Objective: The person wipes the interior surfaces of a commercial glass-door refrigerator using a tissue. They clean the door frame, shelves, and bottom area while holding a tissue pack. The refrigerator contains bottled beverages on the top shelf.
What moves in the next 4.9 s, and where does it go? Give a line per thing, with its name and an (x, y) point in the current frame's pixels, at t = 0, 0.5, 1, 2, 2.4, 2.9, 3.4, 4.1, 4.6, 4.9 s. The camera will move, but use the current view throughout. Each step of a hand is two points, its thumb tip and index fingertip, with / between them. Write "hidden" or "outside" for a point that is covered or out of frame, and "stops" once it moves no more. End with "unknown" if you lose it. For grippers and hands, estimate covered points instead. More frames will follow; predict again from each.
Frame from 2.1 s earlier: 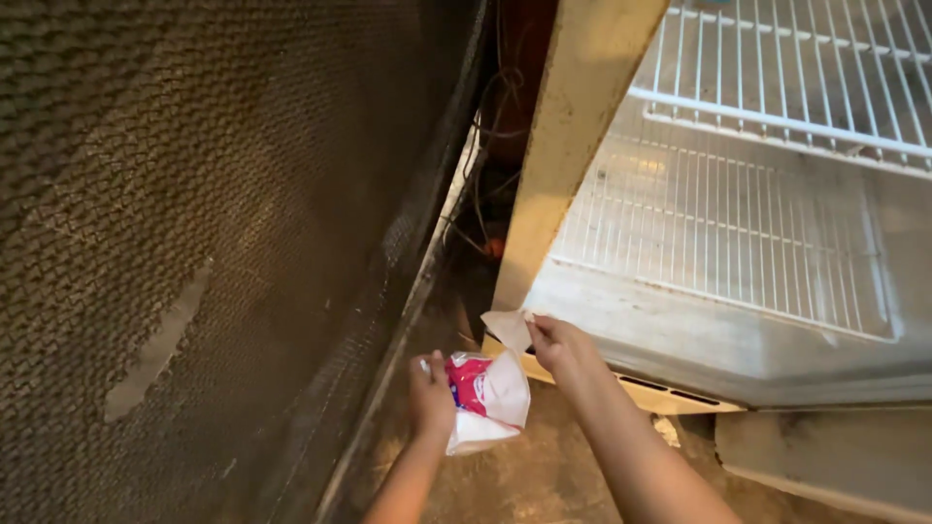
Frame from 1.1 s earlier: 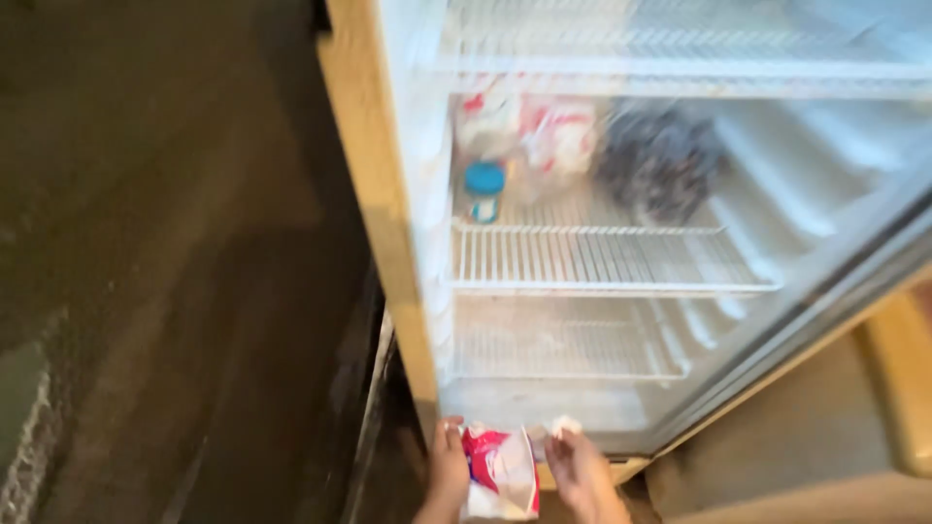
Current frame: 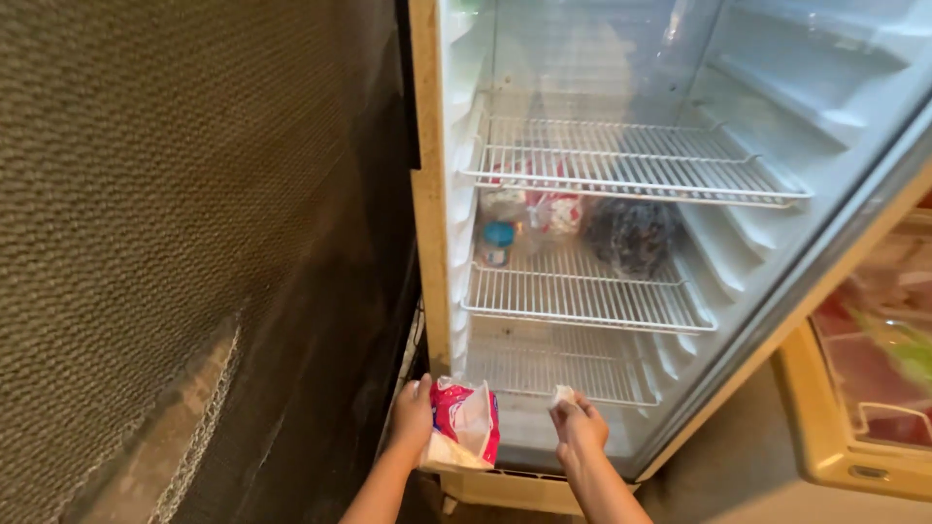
pink and white tissue pack: (462, 424) (439, 438) (428, 486) (433, 460) (431, 462) (425, 470) (431, 464) (435, 476) (435, 476) (423, 470)
small soiled tissue wad: (562, 396) (506, 389) (513, 399) (510, 403) (493, 391) (529, 379) (492, 373) (499, 410) (479, 404) (471, 346)
twisted crumpled white tissue: (425, 406) (397, 409) (386, 461) (391, 437) (389, 440) (383, 449) (389, 445) (392, 455) (391, 457) (380, 451)
left hand: (428, 376)/(432, 396) (405, 402)/(412, 417) (396, 444)/(400, 453) (399, 427)/(404, 438) (394, 429)/(398, 438) (390, 437)/(394, 444) (397, 436)/(404, 443) (396, 443)/(399, 448) stops
right hand: (563, 399)/(571, 391) (513, 389)/(520, 392) (515, 397)/(516, 398) (514, 400)/(514, 401) (497, 392)/(498, 393) (530, 379)/(529, 379) (491, 382)/(489, 381) (500, 399)/(500, 400) (486, 400)/(485, 398) (471, 364)/(471, 358)

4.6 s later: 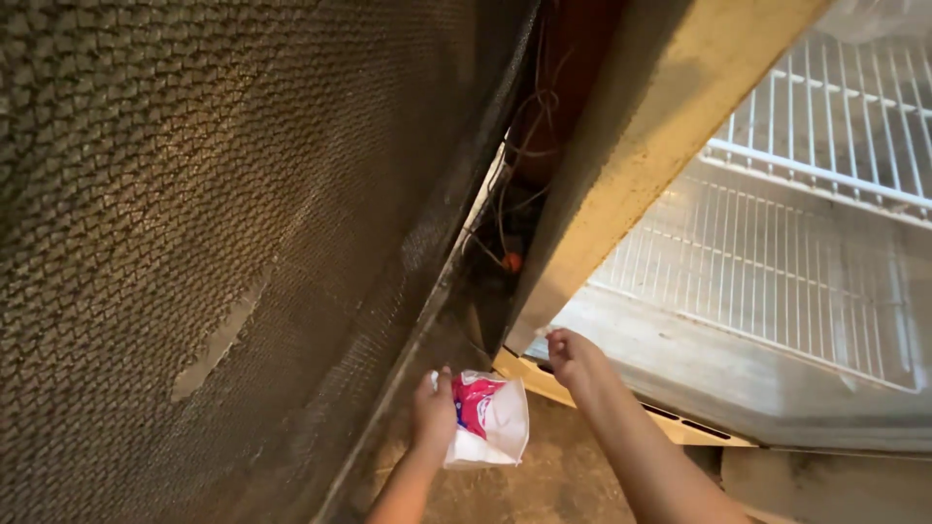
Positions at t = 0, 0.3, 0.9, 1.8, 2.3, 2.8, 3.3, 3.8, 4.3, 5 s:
pink and white tissue pack: (486, 418) (475, 411) (555, 476) (568, 477) (535, 496) (532, 484) (541, 482) (542, 487) (581, 454) (608, 433)
small soiled tissue wad: (546, 332) (590, 275) (577, 380) (631, 385) (632, 365) (615, 386) (643, 397) (671, 370) (676, 381) (656, 396)
twisted crumpled white tissue: (434, 378) (423, 372) (529, 389) (541, 398) (514, 420) (507, 412) (518, 410) (519, 415) (537, 390) (556, 372)
left hand: (444, 366)/(442, 370) (440, 366)/(444, 374) (556, 392)/(559, 379) (568, 407)/(551, 410) (537, 423)/(530, 413) (529, 418)/(522, 414) (538, 415)/(531, 408) (539, 421)/(533, 411) (562, 394)/(549, 392) (577, 371)/(562, 368)
right hand: (556, 329)/(556, 327) (583, 302)/(585, 293) (582, 390)/(583, 377) (627, 390)/(623, 388) (641, 370)/(635, 366) (628, 383)/(626, 381) (650, 401)/(652, 401) (681, 380)/(677, 374) (684, 392)/(686, 386) (665, 400)/(660, 395)

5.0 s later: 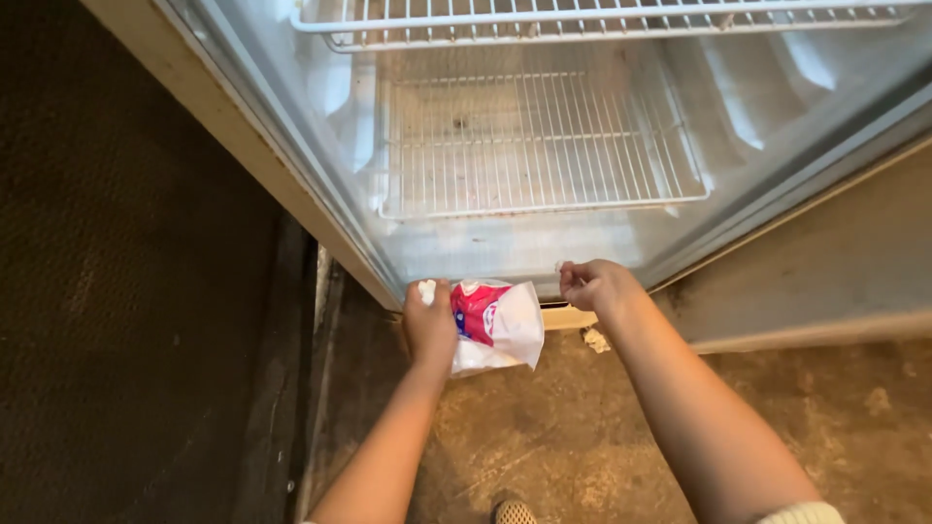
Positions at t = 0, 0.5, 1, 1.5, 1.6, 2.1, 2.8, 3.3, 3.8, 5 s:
pink and white tissue pack: (494, 325) (494, 311) (516, 332) (526, 329) (530, 340) (517, 346) (464, 372) (391, 403) (481, 360) (531, 362)
small soiled tissue wad: (562, 268) (563, 280) (585, 279) (632, 269) (652, 269) (642, 298) (636, 307) (648, 337) (639, 288) (642, 270)
twisted crumpled white tissue: (427, 291) (428, 275) (453, 292) (464, 289) (468, 296) (451, 308) (385, 344) (302, 386) (410, 350) (471, 327)
left hand: (442, 282)/(435, 285) (443, 268)/(440, 273) (469, 284)/(463, 290) (480, 287)/(472, 287) (483, 283)/(475, 283) (470, 299)/(455, 298) (405, 331)/(401, 330) (320, 374)/(325, 370) (422, 337)/(422, 338) (485, 317)/(482, 318)
right hand: (570, 268)/(566, 265) (569, 276)/(574, 273) (592, 277)/(593, 273) (628, 276)/(632, 271) (646, 268)/(654, 259) (642, 296)/(647, 293) (652, 306)/(655, 298) (661, 339)/(662, 326) (645, 290)/(640, 289) (643, 269)/(642, 266)

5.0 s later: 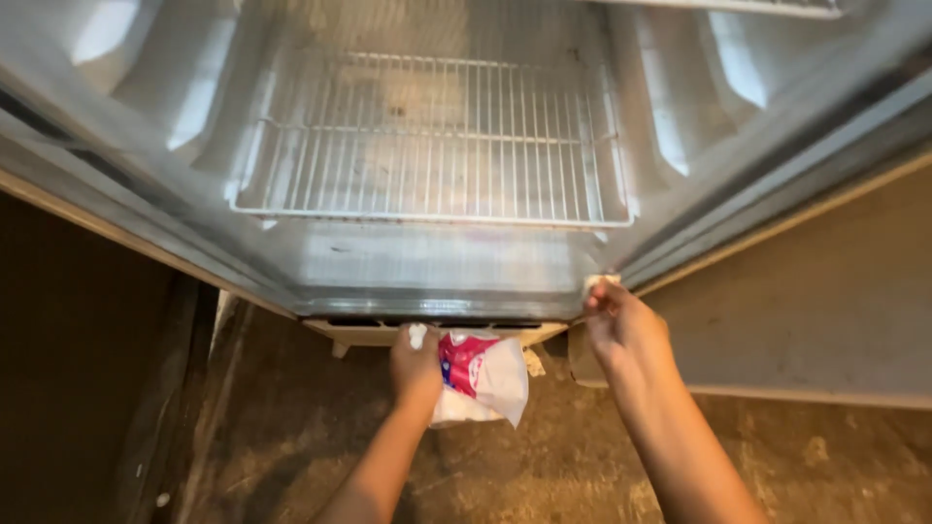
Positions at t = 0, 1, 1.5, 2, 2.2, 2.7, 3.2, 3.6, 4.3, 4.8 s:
pink and white tissue pack: (479, 377) (485, 373) (487, 374) (485, 364) (482, 365) (478, 363) (474, 361) (469, 361) (487, 389) (521, 446)
small soiled tissue wad: (601, 282) (565, 291) (564, 304) (570, 293) (559, 302) (554, 319) (514, 310) (576, 298) (655, 283) (504, 318)
twisted crumpled white tissue: (417, 336) (420, 326) (420, 327) (413, 331) (412, 330) (407, 329) (401, 334) (397, 334) (422, 335) (485, 343)
left hand: (432, 326)/(430, 327) (441, 322)/(435, 321) (441, 321)/(433, 318) (434, 322)/(426, 319) (433, 323)/(424, 320) (427, 319)/(422, 317) (424, 326)/(422, 324) (417, 324)/(417, 325) (444, 332)/(442, 329) (522, 352)/(511, 336)
right hand: (603, 281)/(602, 278) (568, 298)/(568, 296) (565, 305)/(569, 301) (577, 296)/(576, 293) (568, 298)/(569, 292) (564, 308)/(566, 301) (530, 306)/(532, 305) (581, 298)/(586, 297) (662, 291)/(666, 289) (520, 347)/(519, 339)

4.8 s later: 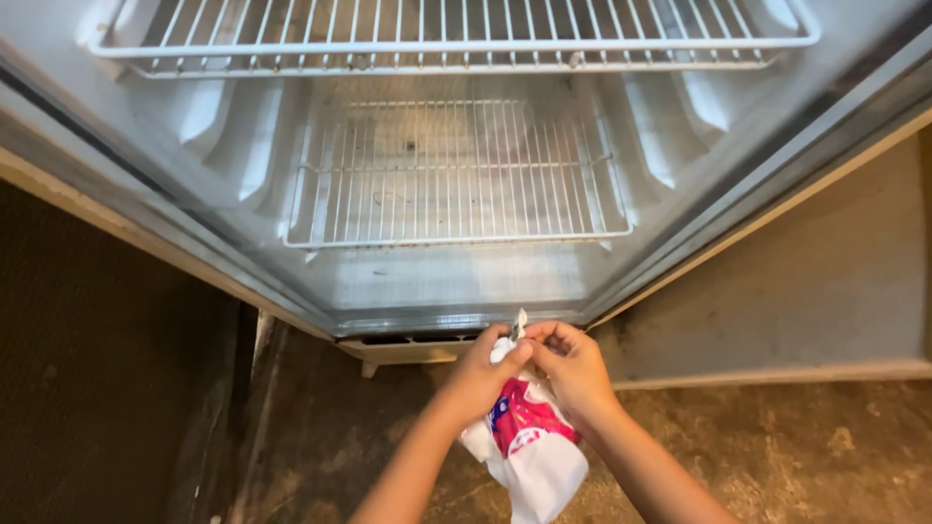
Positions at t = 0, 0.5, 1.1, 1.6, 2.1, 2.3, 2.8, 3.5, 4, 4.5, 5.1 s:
pink and white tissue pack: (532, 440) (501, 371) (488, 374) (471, 367) (396, 384) (374, 390) (346, 406) (355, 412) (357, 417) (366, 410) (368, 433)
small soiled tissue wad: (518, 325) (426, 319) hidden hidden (452, 449) stops
twisted crumpled white tissue: (501, 349) (425, 346) (460, 437) (435, 417) (411, 398) stops
white tissue sheet: hidden (536, 363) (532, 345) (506, 334) (480, 319) (466, 320) (362, 304) (387, 308) (486, 300) (451, 295) (434, 300)
left hand: (528, 348)/(518, 335) (441, 333)/(437, 331) (454, 382)/(467, 364) (429, 348)/(425, 353) (383, 370)/(363, 364) (349, 383)/(336, 388) (317, 404)/(327, 404) (330, 416)/(334, 416) (330, 416)/(328, 421) (339, 406)/(340, 406) (338, 429)/(332, 433)
right hand: (528, 344)/(526, 337) (513, 385)/(529, 357) (507, 358)/(523, 334) (496, 345)/(515, 326) (503, 296)/(499, 297) (465, 305)/(481, 293) (400, 305)/(374, 288) (417, 301)/(394, 301) (485, 282)/(482, 277) (465, 268)/(454, 273) (415, 302)/(408, 286)

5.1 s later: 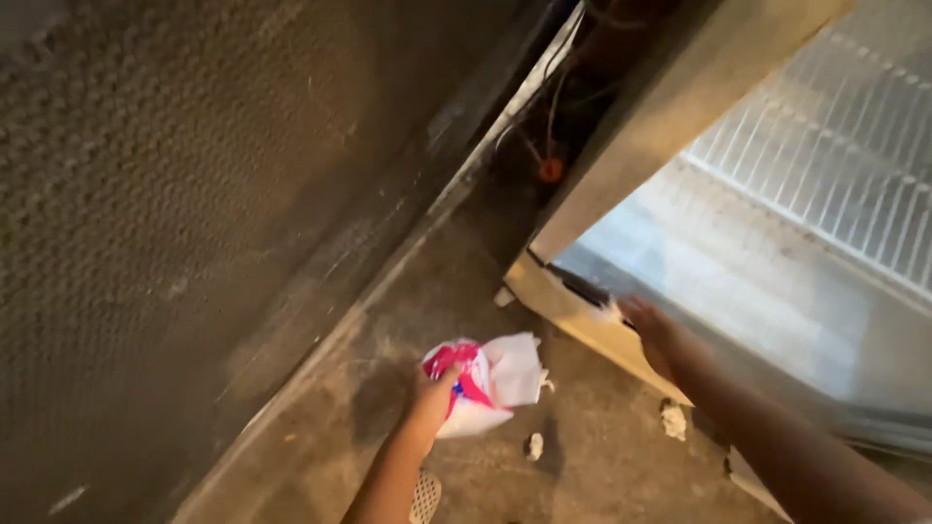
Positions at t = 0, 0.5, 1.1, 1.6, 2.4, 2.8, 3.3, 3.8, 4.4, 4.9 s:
pink and white tissue pack: (475, 383) (492, 368) (494, 373) (516, 362) (496, 327) (491, 338) (498, 343) (478, 339) stops
white tissue sheet: (612, 311) (567, 279) (609, 275) (591, 301) (540, 250) (695, 353) (656, 317) (589, 264) (566, 254) (557, 272)
left hand: (457, 362)/(438, 356) (473, 350)/(449, 345) (476, 356)/(452, 349) (499, 340)/(476, 329) (480, 315)/(462, 304) (473, 324)/(456, 315) (482, 326)/(464, 317) (465, 325)/(449, 317) (462, 330)/(443, 322) (461, 326)/(438, 320)
right hand: (596, 301)/(591, 280) (625, 297)/(606, 283) (668, 275)/(636, 260) (645, 336)/(625, 299) (599, 296)/(594, 279) (739, 379)/(715, 352) (708, 350)/(685, 325) (644, 304)/(628, 269) (606, 299)/(609, 286) (575, 302)/(574, 295)

